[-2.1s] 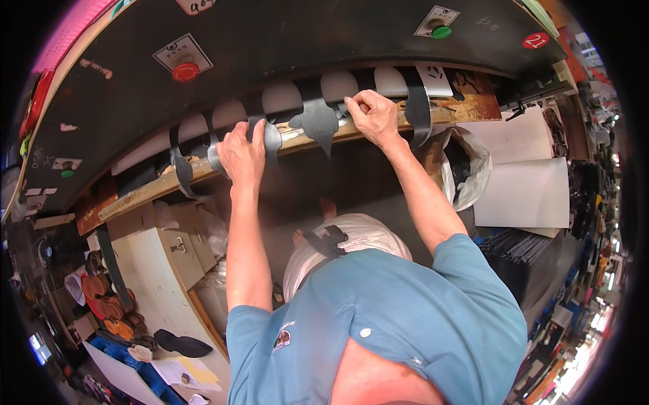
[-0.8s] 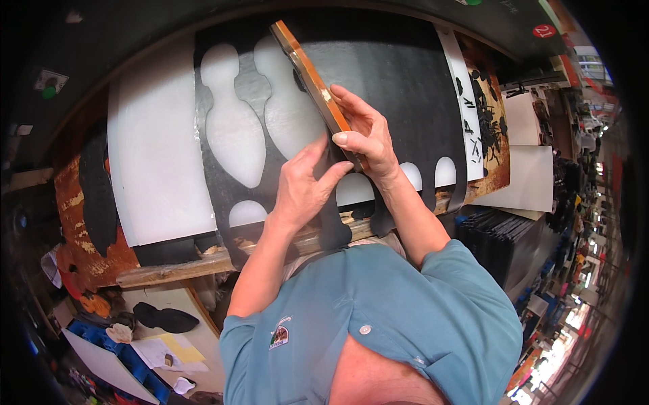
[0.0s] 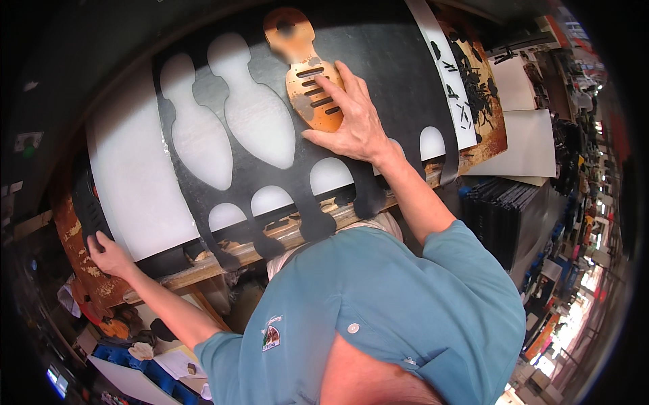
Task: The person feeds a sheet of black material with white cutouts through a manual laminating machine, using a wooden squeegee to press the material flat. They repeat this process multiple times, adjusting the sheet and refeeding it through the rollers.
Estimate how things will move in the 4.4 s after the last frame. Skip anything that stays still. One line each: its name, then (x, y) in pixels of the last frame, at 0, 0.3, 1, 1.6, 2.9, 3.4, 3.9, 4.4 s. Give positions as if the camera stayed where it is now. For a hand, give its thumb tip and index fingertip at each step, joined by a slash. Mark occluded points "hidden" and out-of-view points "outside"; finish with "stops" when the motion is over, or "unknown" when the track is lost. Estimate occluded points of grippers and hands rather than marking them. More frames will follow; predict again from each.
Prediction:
orange wooden sole-shaped cutting die: (307, 79) (308, 79) hidden hidden (350, 195) (388, 178) (378, 173) (375, 178)
large black sheet with cutouts: (304, 152) (304, 152) (349, 184) (343, 198) (348, 279) (348, 279) (348, 279) (385, 270)
white cutting board: (269, 132) (269, 132) (296, 151) (283, 163) (327, 212) (327, 212) (327, 212) (336, 218)
worn brown sliding press tray: (292, 238) (292, 238) (328, 210) (320, 219) (343, 293) (343, 293) (343, 293) (347, 286)
black slotted sole cutout: (91, 208) (143, 314) (143, 314) (143, 314) (143, 314) (143, 314) hidden hidden
black slotted sole cutout: hidden hidden hidden hidden hidden (144, 241) (125, 290) (240, 384)
left hand: (97, 231)/(90, 236) (291, 215)/(290, 216) (281, 199)/(273, 205) (264, 202)/(256, 206) (364, 238)/(352, 219) (159, 282)/(160, 275) (149, 286)/(135, 284) (319, 276)/(324, 278)
right hand: (314, 132)/(320, 81) (309, 131)/(325, 84) (424, 140)/(423, 143) (363, 180)/(369, 181) (367, 229)/(358, 177) (389, 220)/(392, 170) (374, 206)/(380, 177) (383, 183)/(386, 162)

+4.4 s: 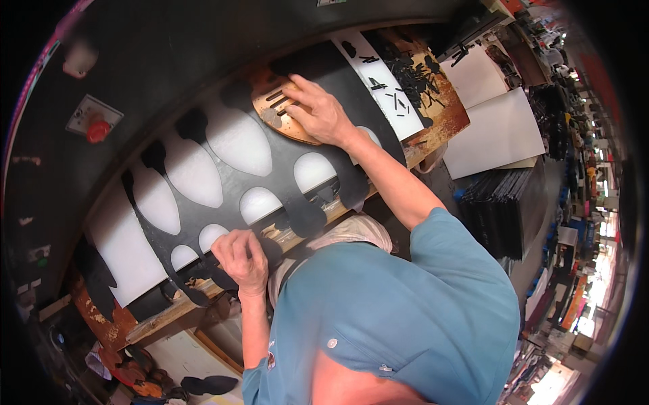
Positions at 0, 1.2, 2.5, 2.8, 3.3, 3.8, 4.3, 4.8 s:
orange wooden sole-shaped cutting die: (274, 103) hidden (325, 190) (337, 192) (351, 181) (357, 159) (362, 170) (405, 233)
large black sheet with cutouts: (279, 172) (274, 208) (293, 290) (340, 268) (340, 268) (340, 268) (340, 268) (341, 283)
white cutting board: (248, 157) (269, 167) (287, 241) (287, 241) (287, 241) (287, 241) (287, 241) (293, 272)
worn brown sliding press tray: (284, 241) (292, 216) (335, 322) (335, 322) (335, 322) (335, 322) (335, 322) (347, 303)
black slotted sole cutout: hidden hidden hidden (336, 206) (199, 296) (127, 323) (145, 342) (145, 342)
left hand: (249, 234)/(250, 231) (213, 223)/(208, 231) (336, 261)/(325, 247) (363, 234)/(349, 240) (202, 331)/(198, 322) (135, 343)/(128, 346) (202, 345)/(202, 335) (337, 293)/(333, 297)
right hand: (290, 109)/(289, 91) (325, 165)/(330, 162) (350, 238)/(339, 191) (366, 232)/(346, 188) (380, 216)/(356, 176) (368, 205)/(366, 169) (366, 207)/(383, 169) (429, 197)/(429, 192)

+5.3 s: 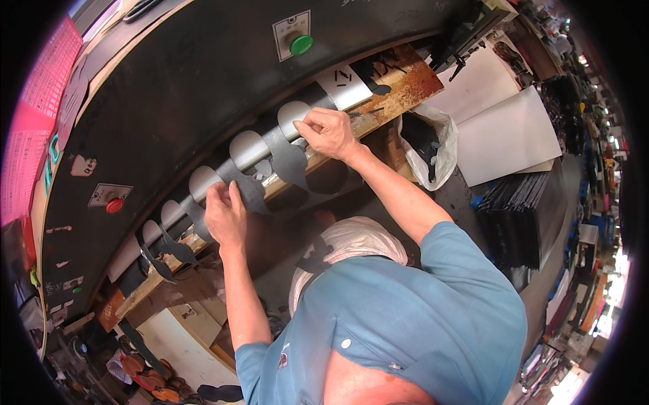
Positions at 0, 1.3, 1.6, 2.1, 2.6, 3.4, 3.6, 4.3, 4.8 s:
orange wooden sole-shaped cutting die: hidden (254, 54) (266, 42) (290, 35) (314, 28) (291, 48) (287, 44) (255, 48) (241, 57)
large black sheet with cutouts: (276, 152) (225, 129) (240, 135) (252, 124) (242, 134) (246, 144) (205, 154) stops
white cutting board: (246, 150) (205, 125) stops
worn brown sliding press tray: (272, 187) (256, 245) stops
black slotted sole cutout: hidden hidden hidden (384, 1) (309, 36) hidden hidden (253, 61) (164, 122)
left hand: (233, 185)/(223, 187) (233, 92)/(231, 79) (251, 85)/(243, 71) (249, 85)/(241, 71) (247, 84)/(241, 72) (246, 82)/(240, 73) (232, 69)/(227, 58) (266, 122)/(228, 83) (167, 167)/(173, 157)
right hand: (297, 122)/(308, 127) (269, 93)/(266, 60) (287, 60)/(283, 46) outside (315, 33)/(325, 30) (301, 61)/(316, 38) (287, 81)/(304, 42) (279, 66)/(266, 53) (266, 73)/(263, 57)

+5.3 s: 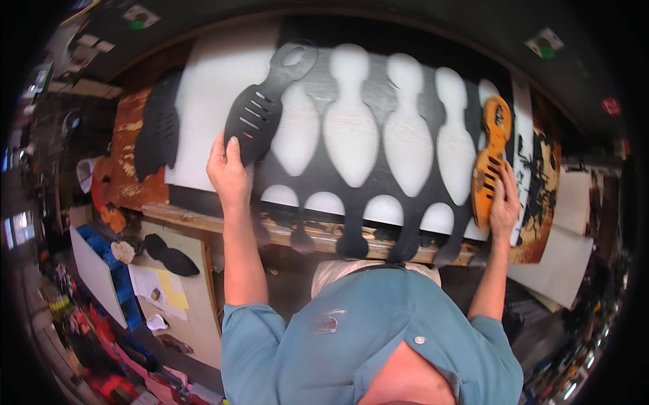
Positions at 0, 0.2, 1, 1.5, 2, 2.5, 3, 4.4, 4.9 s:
orange wooden sole-shaped cutting die: (492, 162) (496, 160) (496, 154) (509, 169) (471, 167) (460, 168) (354, 123) hidden hidden
large black sheet with cutouts: (377, 167) (377, 167) (375, 167) (415, 148) (404, 148) (400, 151) (406, 135) (408, 199) (413, 193)
white cutting board: (350, 137) (350, 137) (350, 137) (350, 137) (350, 137) (350, 137) (350, 137) (379, 152) (385, 153)
worn brown sliding press tray: (324, 243) (324, 243) (324, 243) (324, 243) (324, 243) (324, 243) (324, 243) (375, 210) (377, 215)
black slotted sole cutout: (259, 109) (188, 106) (166, 128) stops
left hand: (233, 139)/(231, 126) (172, 132)/(167, 127) (454, 122)/(434, 93) (424, 126)/(415, 119) (416, 245)/(411, 236) (312, 126)/(299, 106) (314, 130)/(302, 107) (348, 204)/(341, 205) (353, 202)/(343, 201)
right hand: (499, 180)/(503, 167) (507, 182)/(512, 170) (471, 196)/(499, 166) (491, 208)/(508, 175) (455, 216)/(475, 180) (450, 224)/(464, 183) (370, 176)/(365, 130) (523, 203)/(518, 203) (450, 214)/(453, 223)

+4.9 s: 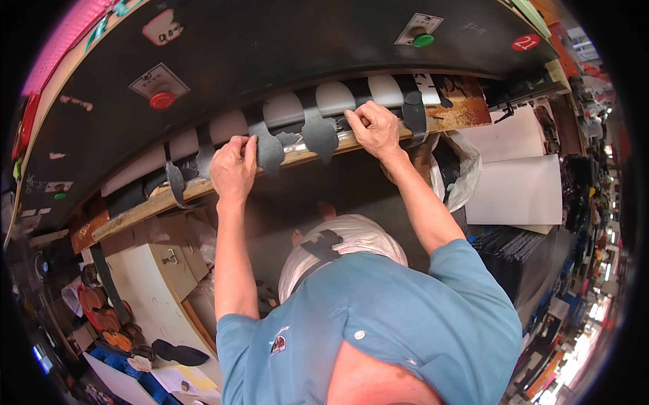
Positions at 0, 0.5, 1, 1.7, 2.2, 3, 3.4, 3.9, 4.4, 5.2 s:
orange wooden sole-shaped cutting die: hidden (252, 83) (230, 66) (241, 43) (273, 28) (291, 48) (309, 56) hidden hidden (279, 51)
large black sheet with cutouts: (312, 119) (272, 123) (298, 75) (297, 87) (297, 87) (297, 87) (311, 97) (311, 125) (316, 126) (288, 83)
white cutting board: (284, 109) (255, 126) (264, 101) (264, 101) (264, 101) (264, 101) (285, 120) (282, 118) (285, 116) (260, 96)
worn brown sliding press tray: (292, 157) (289, 164) (274, 183) (274, 183) (274, 183) (274, 183) (293, 162) (295, 160) (298, 159) (257, 171)
black slotted sole cutout: hidden hidden hidden (270, 100) (96, 172) stops
left hand: (252, 138)/(245, 142) (263, 144)/(256, 147) (222, 101)/(208, 84) (249, 85)/(248, 82) (87, 189)/(85, 192) (253, 146)/(251, 141) (267, 143)/(262, 141) (258, 136)/(252, 141) (263, 138)/(258, 144) (236, 67)/(227, 57)
right hand: (350, 113)/(360, 122) (340, 99)/(347, 105) (255, 95)/(237, 62) (262, 57)/(254, 48) (308, 59)/(297, 38) (312, 85)/(318, 41) (384, 9)/(387, 12) (349, 359)/(326, 369) (425, 269)/(411, 262) (306, 82)/(286, 50)

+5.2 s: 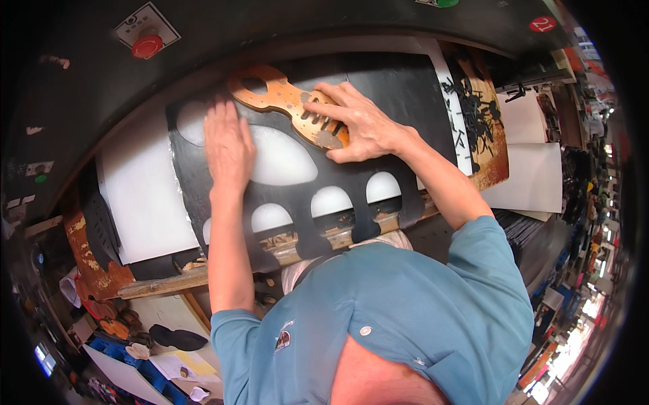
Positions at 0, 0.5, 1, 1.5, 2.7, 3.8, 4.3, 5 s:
orange wooden sole-shaped cutting die: (299, 106) (361, 83) (370, 94) (353, 108) (372, 120) stops
large black sheet with cutouts: (314, 152) (312, 157) (312, 157) (312, 157) (312, 157) (395, 188) (449, 235) (449, 235)
black slotted sole cutout: hidden (366, 121) (252, 140) (162, 190) (259, 208) (510, 192) (391, 281) hidden
left hand: (244, 122)/(228, 105) (330, 151)/(296, 111) (240, 183)/(244, 188) (169, 228)/(167, 218) (222, 215)/(225, 193) (263, 158)/(263, 143) (283, 124)/(272, 101) (280, 107)/(269, 89)
right hand: (336, 148)/(308, 102) (394, 142)/(376, 86) (395, 151)/(382, 97) (366, 157)/(368, 111) (286, 237)/(276, 196) (520, 193)/(512, 194) (399, 281)/(393, 282) (410, 312)/(410, 313)

